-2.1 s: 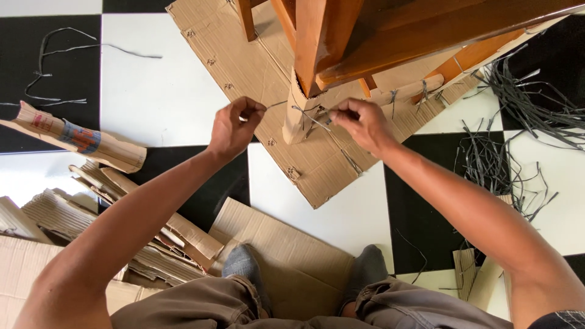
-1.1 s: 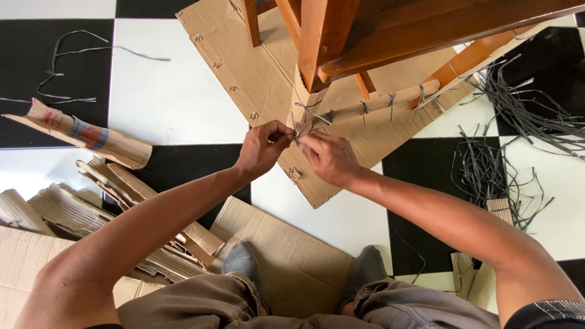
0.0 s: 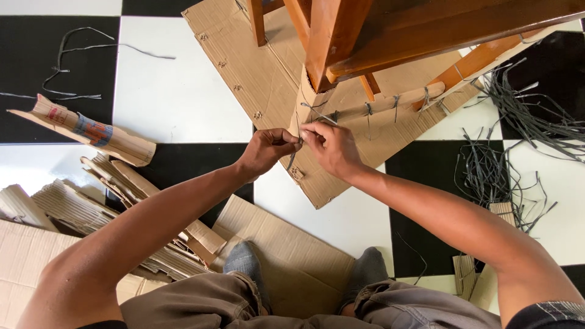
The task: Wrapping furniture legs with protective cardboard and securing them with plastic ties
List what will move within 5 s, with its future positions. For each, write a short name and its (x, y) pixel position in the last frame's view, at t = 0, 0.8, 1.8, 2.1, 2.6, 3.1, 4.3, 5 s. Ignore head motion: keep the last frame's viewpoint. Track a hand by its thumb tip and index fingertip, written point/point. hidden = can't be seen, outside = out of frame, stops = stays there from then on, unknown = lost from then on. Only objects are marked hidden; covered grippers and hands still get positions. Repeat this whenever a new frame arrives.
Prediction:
left hand: (300, 147)/(301, 145) (297, 142)/(301, 135) (302, 137)/(302, 141) (302, 137)/(302, 142) (296, 145)/(297, 143) (295, 143)/(295, 141) (288, 139)/(292, 136) (293, 143)/(293, 139)
right hand: (303, 133)/(301, 130) (306, 136)/(307, 146) (303, 154)/(308, 147) (309, 148)/(309, 146) (312, 144)/(304, 141) (310, 143)/(304, 140) (303, 142)/(304, 141) (304, 140)/(303, 139)

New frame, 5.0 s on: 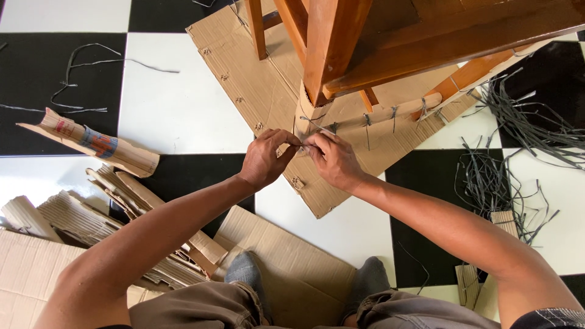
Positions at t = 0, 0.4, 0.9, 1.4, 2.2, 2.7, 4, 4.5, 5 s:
dark gray plastic tie: (303, 143) (303, 146) (304, 145) (306, 136) (308, 133) (309, 133) (309, 140) (308, 136) (303, 138)
left hand: (295, 149)/(295, 146) (311, 167)/(304, 156) (296, 151)/(298, 146) (284, 135)/(286, 133) (287, 126)/(294, 130) (288, 124)/(295, 130) (301, 134)/(298, 130) stops
right hand: (306, 146)/(305, 146) (305, 152)/(306, 150) (312, 152)/(312, 149) (325, 145)/(325, 143) (332, 148)/(322, 145) (332, 150)/(322, 147) (326, 156)/(319, 154) (324, 143)/(311, 138) (313, 143)/(308, 144)

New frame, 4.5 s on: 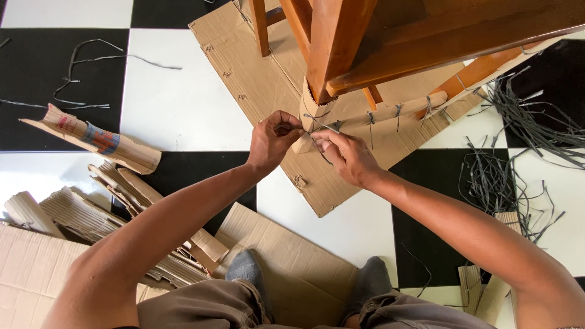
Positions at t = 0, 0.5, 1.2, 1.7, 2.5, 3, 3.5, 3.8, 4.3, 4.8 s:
left hand: (304, 133)/(301, 127) (304, 135)/(304, 130) (305, 135)/(304, 132) (304, 135)/(303, 132) (301, 134)/(301, 132) (301, 134)/(300, 132) (300, 135)/(299, 132) (299, 134)/(300, 131) (300, 145)/(301, 139) (298, 141)/(297, 140)
right hand: (326, 144)/(313, 138) (315, 143)/(310, 144) (307, 141)/(306, 143) (310, 134)/(307, 138) (313, 130)/(314, 136) (312, 129)/(314, 135) (313, 131)/(311, 135) (311, 136)/(311, 134) (311, 142)/(309, 140) (309, 143)/(307, 140)

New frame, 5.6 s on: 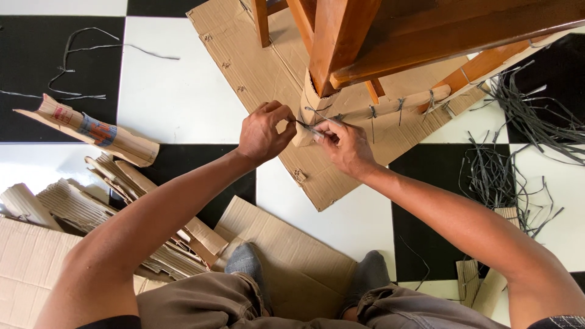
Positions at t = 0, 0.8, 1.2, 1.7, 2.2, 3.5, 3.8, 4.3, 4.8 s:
dark gray plastic tie: (306, 126) (308, 129) (308, 130) (305, 132) (317, 132) stops
thin dark plastic strand: hidden hidden hidden hidden hidden (460, 175) (436, 179) (426, 191) (426, 191)
dark gray plastic tie: hidden hidden hidden hidden hidden hidden hidden (465, 174) (451, 159)
left hand: (292, 124)/(290, 123) (298, 125)/(296, 123) (299, 122)/(295, 122) (284, 137)/(281, 136) (295, 182)/(294, 179) (366, 190)/(360, 186) (366, 190)/(357, 188) (366, 188)/(355, 187) (368, 184)/(359, 182)
right hand: (316, 137)/(314, 133) (320, 139)/(323, 136) (321, 140)/(324, 141) (325, 153)/(328, 154) (350, 177)/(354, 179) (439, 208)/(437, 194) (425, 212)/(418, 197) (461, 207)/(454, 197) (450, 182)/(448, 182)

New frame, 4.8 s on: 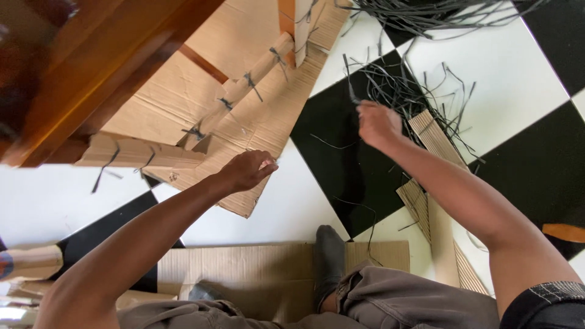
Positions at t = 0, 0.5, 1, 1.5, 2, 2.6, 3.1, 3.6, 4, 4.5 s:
dark gray plastic tie: (352, 91) (257, 168) (225, 194) (201, 186) (235, 137) (215, 145) (179, 163) (203, 166) (204, 167) (198, 176)
left hand: (273, 167)/(270, 166) (252, 176)/(254, 172) (202, 212)/(201, 212) (189, 189)/(188, 189) (174, 162)/(172, 146) (183, 148)/(186, 146) (173, 177)/(175, 176) (193, 173)/(197, 171) (200, 171)/(200, 168) (198, 179)/(202, 177)
right hand: (361, 116)/(361, 116) (266, 173)/(264, 173) (250, 182)/(256, 179) (211, 194)/(221, 194) (251, 129)/(255, 139) (229, 148)/(231, 148) (222, 156)/(220, 147) (226, 177)/(225, 179) (217, 184)/(215, 184) (197, 195)/(201, 192)

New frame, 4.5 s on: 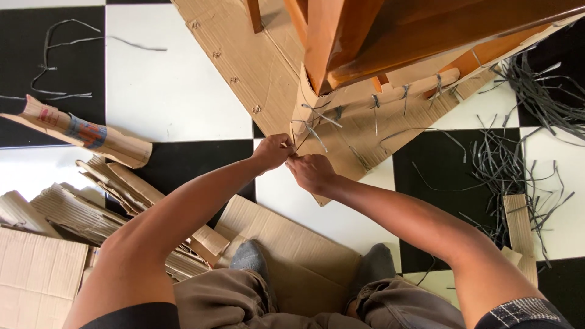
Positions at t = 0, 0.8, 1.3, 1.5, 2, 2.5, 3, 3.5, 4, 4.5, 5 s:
dark gray plastic tie: (296, 150) (293, 156) (295, 148) (297, 149) (296, 146) (299, 139) (298, 146) (297, 149) (296, 149) (297, 141) (299, 137)
left hand: (293, 152)/(295, 152) (293, 160)/(294, 158) (287, 155)/(288, 152) (291, 154)/(292, 152) (292, 148)/(293, 146) (292, 146)/(295, 143) (293, 147)/(296, 143) (295, 159)/(294, 149) (290, 148)/(288, 146) (279, 135)/(278, 136) (274, 130)/(279, 124)
right hand: (293, 165)/(295, 164) (299, 153)/(289, 146) (300, 152)/(301, 149) (300, 150)/(296, 149) (298, 152)/(299, 152) (303, 145)/(306, 145) (303, 150)/(301, 149) (298, 150)/(296, 146) (300, 152)/(299, 148) (316, 151)/(317, 152) (324, 158)/(317, 149)

